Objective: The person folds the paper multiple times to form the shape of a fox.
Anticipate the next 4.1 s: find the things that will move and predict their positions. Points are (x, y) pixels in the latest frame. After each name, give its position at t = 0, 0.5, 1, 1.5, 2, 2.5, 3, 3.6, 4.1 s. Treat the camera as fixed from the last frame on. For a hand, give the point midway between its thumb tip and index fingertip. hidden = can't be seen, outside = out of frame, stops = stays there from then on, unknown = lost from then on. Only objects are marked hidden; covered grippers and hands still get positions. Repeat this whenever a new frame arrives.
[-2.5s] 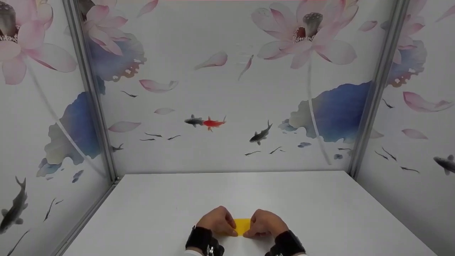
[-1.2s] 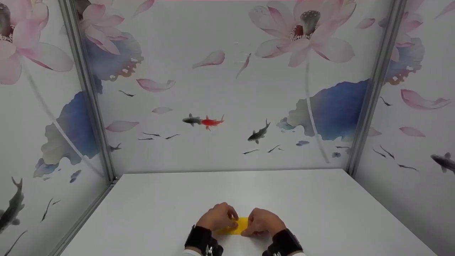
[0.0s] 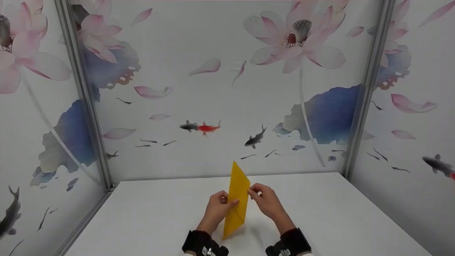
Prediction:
yellow origami paper: (237, 199) (237, 200) (238, 199) (235, 198) (230, 195) (228, 192) (231, 194) (236, 197) (239, 201)
left hand: (239, 199) (245, 190) (245, 190) (241, 187) (236, 184) (233, 181) (237, 184) (243, 188) (248, 193)
right hand: (250, 193) (250, 188) (251, 184) (246, 190) (244, 202) (243, 211) (244, 206) (248, 196) (254, 187)

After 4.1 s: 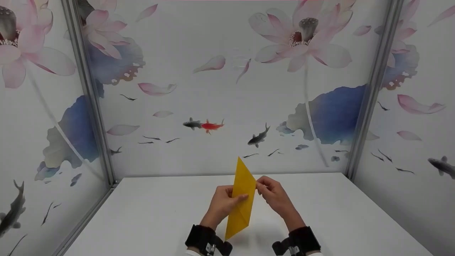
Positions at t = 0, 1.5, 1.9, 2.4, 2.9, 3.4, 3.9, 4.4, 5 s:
yellow origami paper: (242, 200) (236, 220) (239, 230) (240, 232) (240, 231) (241, 231) stops
left hand: (251, 192) (237, 212) (240, 222) (242, 224) (241, 222) (240, 220) (243, 232) stops
right hand: (257, 186) (262, 228) (272, 222) (274, 225) (275, 223) (281, 204) (277, 214) (277, 218) (273, 218)

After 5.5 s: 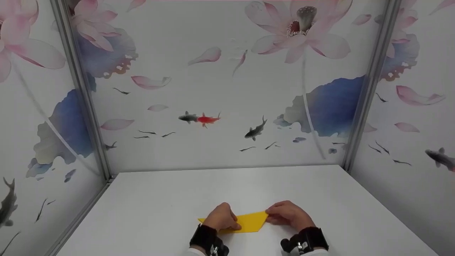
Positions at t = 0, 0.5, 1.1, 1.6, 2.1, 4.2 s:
left hand: (241, 224) (240, 222) (240, 222) (236, 219) (239, 213) (239, 221)
right hand: (271, 212) (269, 210) (257, 215) (247, 229) (245, 239) unknown

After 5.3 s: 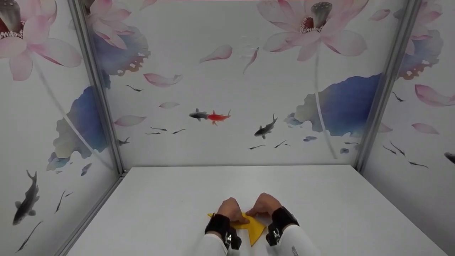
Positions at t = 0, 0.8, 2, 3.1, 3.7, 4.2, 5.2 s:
right hand: (255, 214) (259, 216) (269, 224) (262, 217) (253, 214) (265, 220) (274, 225)

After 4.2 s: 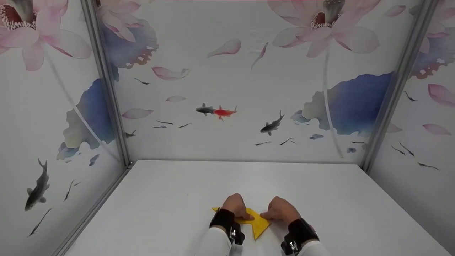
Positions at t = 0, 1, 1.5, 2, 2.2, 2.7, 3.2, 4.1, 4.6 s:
yellow origami paper: (254, 218) (254, 217) (255, 218) (254, 217) (254, 220) (252, 221) (248, 218) (244, 217) (245, 216)
left hand: (253, 215) (253, 214) (252, 214) (251, 214) (253, 214) (253, 215) (250, 210) (221, 206) (231, 206)
right hand: (269, 216) (278, 222) (279, 224) (269, 215) (264, 216) stops

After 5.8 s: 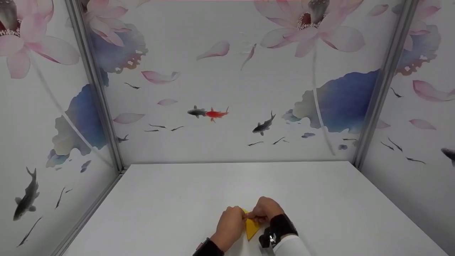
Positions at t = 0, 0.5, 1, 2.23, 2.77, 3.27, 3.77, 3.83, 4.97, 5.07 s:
left hand: (249, 220) (250, 231) (250, 237) (254, 238) (255, 244) (256, 243) unknown

